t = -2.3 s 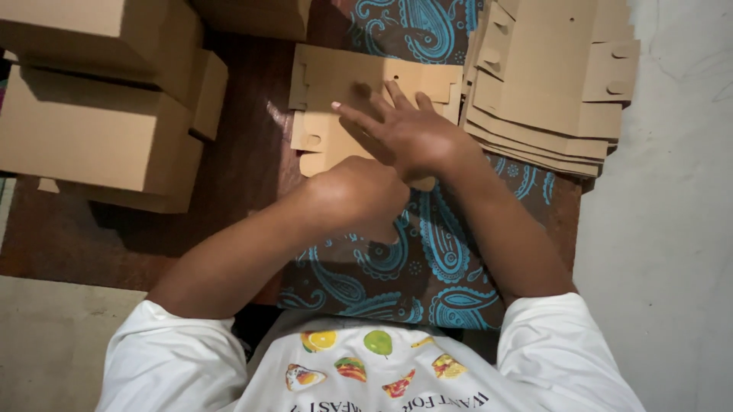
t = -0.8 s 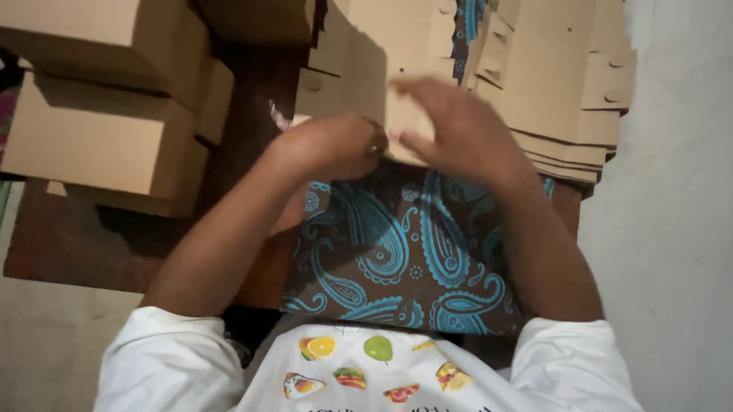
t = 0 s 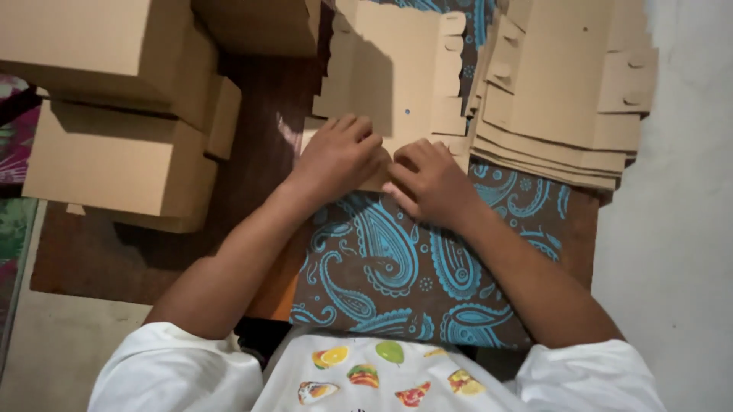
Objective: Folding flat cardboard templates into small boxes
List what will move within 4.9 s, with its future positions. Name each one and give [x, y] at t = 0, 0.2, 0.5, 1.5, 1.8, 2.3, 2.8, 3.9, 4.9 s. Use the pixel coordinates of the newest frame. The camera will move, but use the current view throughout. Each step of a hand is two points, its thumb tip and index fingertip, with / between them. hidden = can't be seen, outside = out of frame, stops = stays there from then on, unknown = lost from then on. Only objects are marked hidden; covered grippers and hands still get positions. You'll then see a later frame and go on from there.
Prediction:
brown cardboard box template: [389, 109] [388, 108] [389, 108] [391, 109] [391, 110] [393, 109] [389, 109] [386, 148] [385, 156]
left hand: [379, 156]/[375, 146] [379, 155]/[371, 153] [378, 158]/[370, 155] [380, 164]/[373, 154] [376, 162]/[378, 152] [375, 165]/[373, 154] [372, 163]/[375, 151] [383, 179]/[390, 148] [416, 113]/[428, 69]
right hand: [389, 189]/[391, 172] [381, 198]/[385, 167] [384, 197]/[386, 167] [384, 197]/[385, 167] [383, 197]/[384, 166] [382, 195]/[380, 163] [380, 193]/[382, 165] [397, 194]/[392, 171] [439, 64]/[440, 59]

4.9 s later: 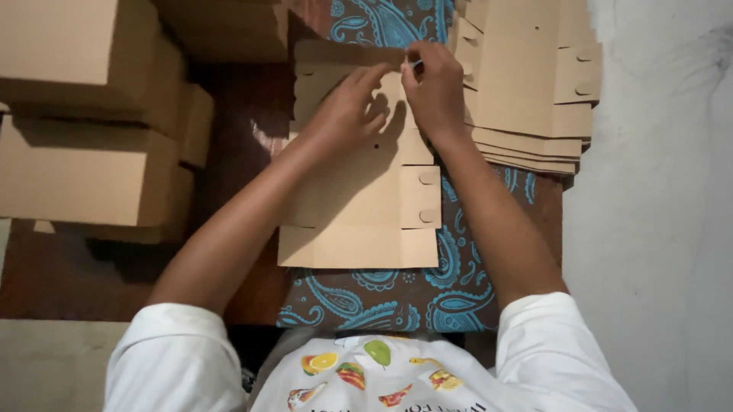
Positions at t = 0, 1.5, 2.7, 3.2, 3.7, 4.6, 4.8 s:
brown cardboard box template: [361, 154] [361, 155] [360, 156] [360, 156] [360, 155] [377, 151] [375, 150]
left hand: [387, 111]/[394, 68] [397, 107]/[411, 73] [387, 118]/[406, 84] [391, 123]/[403, 102] [397, 116]/[408, 84] [326, 57]/[333, 52] [335, 52]/[333, 47]
right hand: [405, 63]/[405, 59] [410, 68]/[417, 56] [411, 71]/[417, 65] [412, 65]/[419, 59] [405, 73]/[410, 73] [391, 89]/[374, 61] [359, 110]/[355, 99]

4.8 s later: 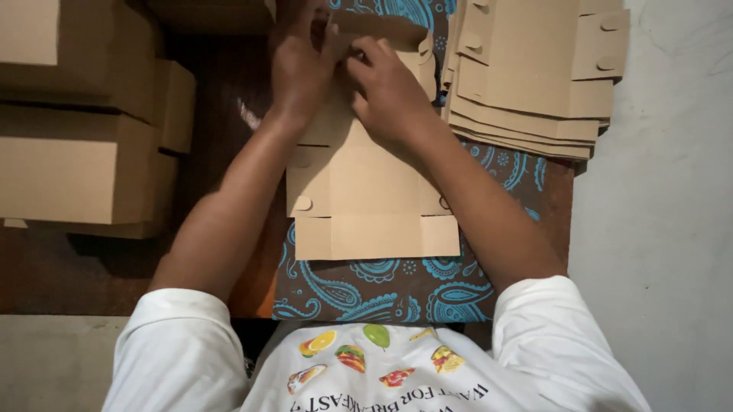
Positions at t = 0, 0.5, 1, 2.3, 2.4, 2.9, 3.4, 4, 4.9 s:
left hand: [328, 22]/[327, 16] [325, 33]/[327, 39] [322, 29]/[314, 20] [322, 37]/[315, 29] [324, 36]/[314, 29] [326, 32]/[315, 27] [323, 32]/[311, 28] [327, 27]/[319, 27] [329, 34]/[330, 29]
right hand: [356, 90]/[352, 77] [352, 82]/[339, 39] [359, 84]/[336, 47] [358, 84]/[339, 54] [360, 90]/[348, 59] [357, 91]/[349, 53] [352, 97]/[339, 53] [354, 101]/[347, 62] [354, 74]/[342, 30]

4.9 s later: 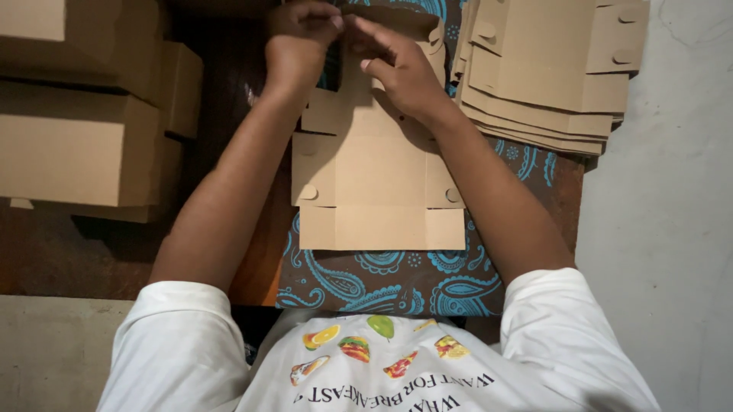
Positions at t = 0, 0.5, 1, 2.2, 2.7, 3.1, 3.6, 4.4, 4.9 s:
brown cardboard box template: [380, 126] [381, 126] [383, 125] [373, 105] [374, 119] [376, 118] [376, 116] stops
left hand: [340, 20]/[340, 16] [333, 21]/[340, 15] [348, 22]/[341, 16] [418, 164]/[408, 85] [405, 114]/[424, 80] [419, 108]/[412, 75] [412, 141]/[430, 122] [408, 135]/[430, 115] [412, 141]/[433, 119]
right hand: [365, 63]/[353, 16] [366, 67]/[345, 22] [366, 71]/[350, 19] [436, 84]/[432, 77] [431, 128]/[431, 122] [431, 129]/[435, 132] [429, 134]/[432, 129] [454, 135]/[462, 117] [447, 128]/[452, 105]

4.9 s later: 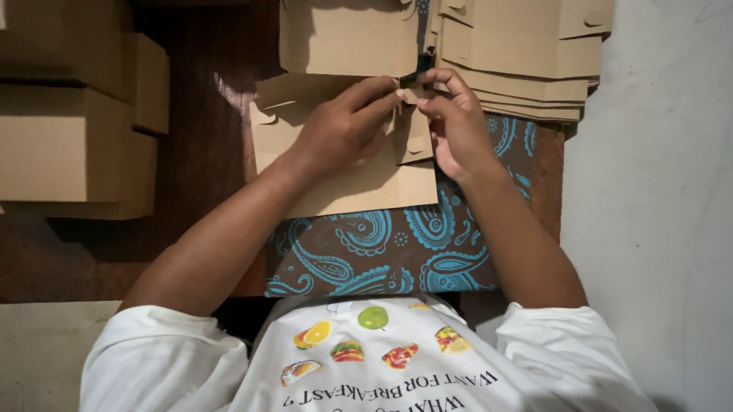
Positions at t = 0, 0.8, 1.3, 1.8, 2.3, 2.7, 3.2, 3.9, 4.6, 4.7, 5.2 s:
brown cardboard box template: [348, 92] [349, 93] [353, 92] [352, 92] [373, 82] [376, 83] [384, 84] [375, 78] [373, 81] [378, 81] [381, 79]
left hand: [383, 118]/[400, 94] [394, 142]/[409, 102] [393, 142]/[407, 101] [389, 132]/[403, 92] [380, 133]/[390, 118] [296, 70]/[279, 56] [322, 80]/[313, 92] [323, 107]/[336, 104] [312, 79]/[312, 72] [321, 79]/[319, 73] [322, 79]/[308, 64]
right hand: [418, 103]/[421, 80] [407, 96]/[425, 88] [413, 101]/[422, 85] [398, 111]/[409, 99] [431, 101]/[445, 106] [429, 87]/[438, 98] [366, 125]/[357, 90] [345, 136]/[334, 86] [336, 139]/[333, 102] [338, 140]/[332, 103] [344, 135]/[335, 102]

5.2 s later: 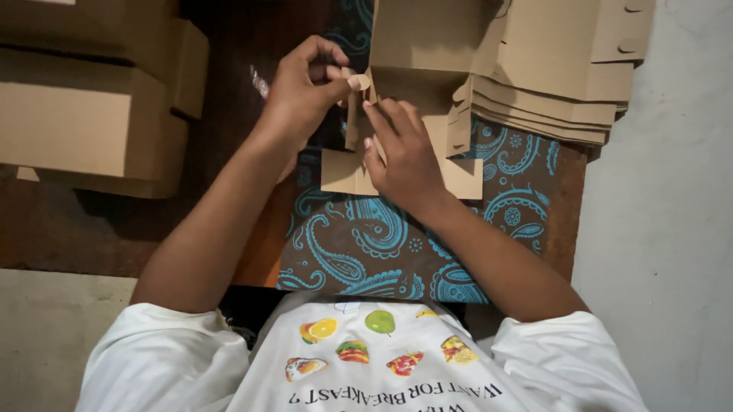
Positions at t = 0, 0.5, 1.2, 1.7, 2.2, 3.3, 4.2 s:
left hand: [357, 82]/[347, 65] [365, 83]/[344, 79] [362, 84]/[354, 90] [365, 78]/[350, 90] [353, 62]/[327, 86] [468, 188]/[455, 176] [457, 147]/[443, 163]
right hand: [371, 138]/[367, 105] [370, 142]/[369, 113] [365, 141]/[366, 92] [361, 141]/[367, 90] [457, 126]/[476, 92] [466, 122]/[475, 104] [460, 126]/[467, 98]

